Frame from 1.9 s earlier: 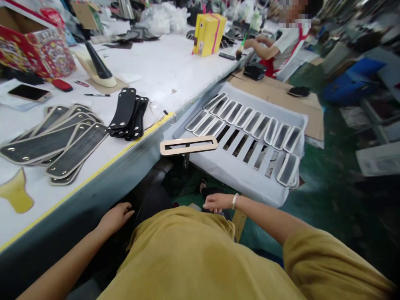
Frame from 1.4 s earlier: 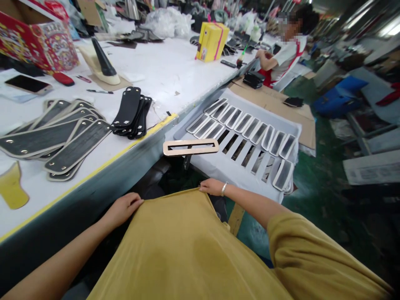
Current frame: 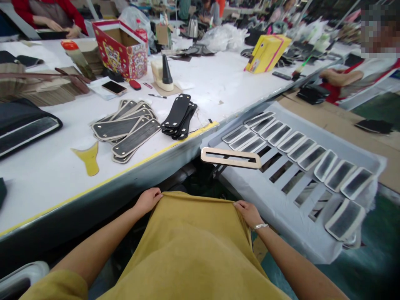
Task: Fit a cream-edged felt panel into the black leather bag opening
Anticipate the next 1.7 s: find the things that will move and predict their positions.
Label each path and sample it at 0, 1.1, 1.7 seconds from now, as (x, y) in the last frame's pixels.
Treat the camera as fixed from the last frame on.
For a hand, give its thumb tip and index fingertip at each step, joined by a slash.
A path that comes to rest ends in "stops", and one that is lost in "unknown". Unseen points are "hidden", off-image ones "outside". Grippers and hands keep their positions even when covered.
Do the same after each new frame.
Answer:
left hand: (162, 194)/(160, 198) (147, 205)/(146, 202) (134, 205)/(135, 200)
right hand: (234, 203)/(233, 208) (240, 192)/(239, 197) (248, 213)/(248, 215)

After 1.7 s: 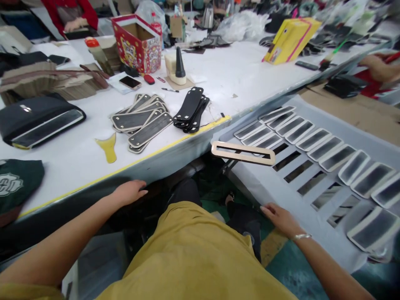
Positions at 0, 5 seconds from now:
left hand: (147, 192)/(147, 188) (146, 173)/(145, 155)
right hand: (259, 210)/(259, 213) (202, 229)/(188, 214)

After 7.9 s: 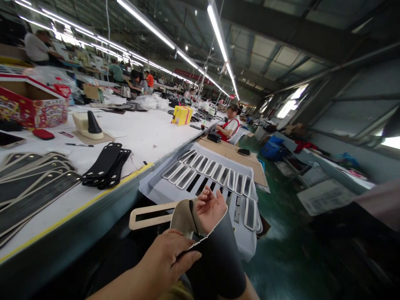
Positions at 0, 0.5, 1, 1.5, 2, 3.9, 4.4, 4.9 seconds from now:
black leather bag shell: (209, 250) (214, 247) (202, 254) (186, 245) (140, 210) (148, 239) (158, 246) (157, 244)
right hand: (215, 188)/(209, 188) (220, 190)/(214, 190) (216, 187)/(201, 187) (205, 186)/(190, 186) (122, 169)/(115, 177) (163, 184)/(150, 196) (150, 205)/(150, 205) (145, 207)/(146, 205)

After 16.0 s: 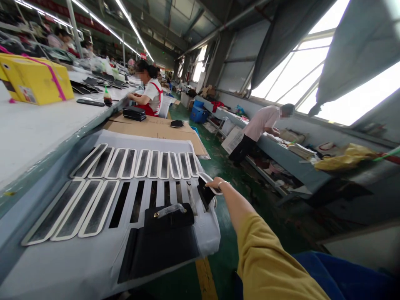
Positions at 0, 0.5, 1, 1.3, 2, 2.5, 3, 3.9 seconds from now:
cream-edged felt panel with black lining: (208, 187) (189, 199) hidden hidden outside outside hidden hidden
right hand: (207, 186)/(213, 185) (210, 220)/(197, 194) unknown

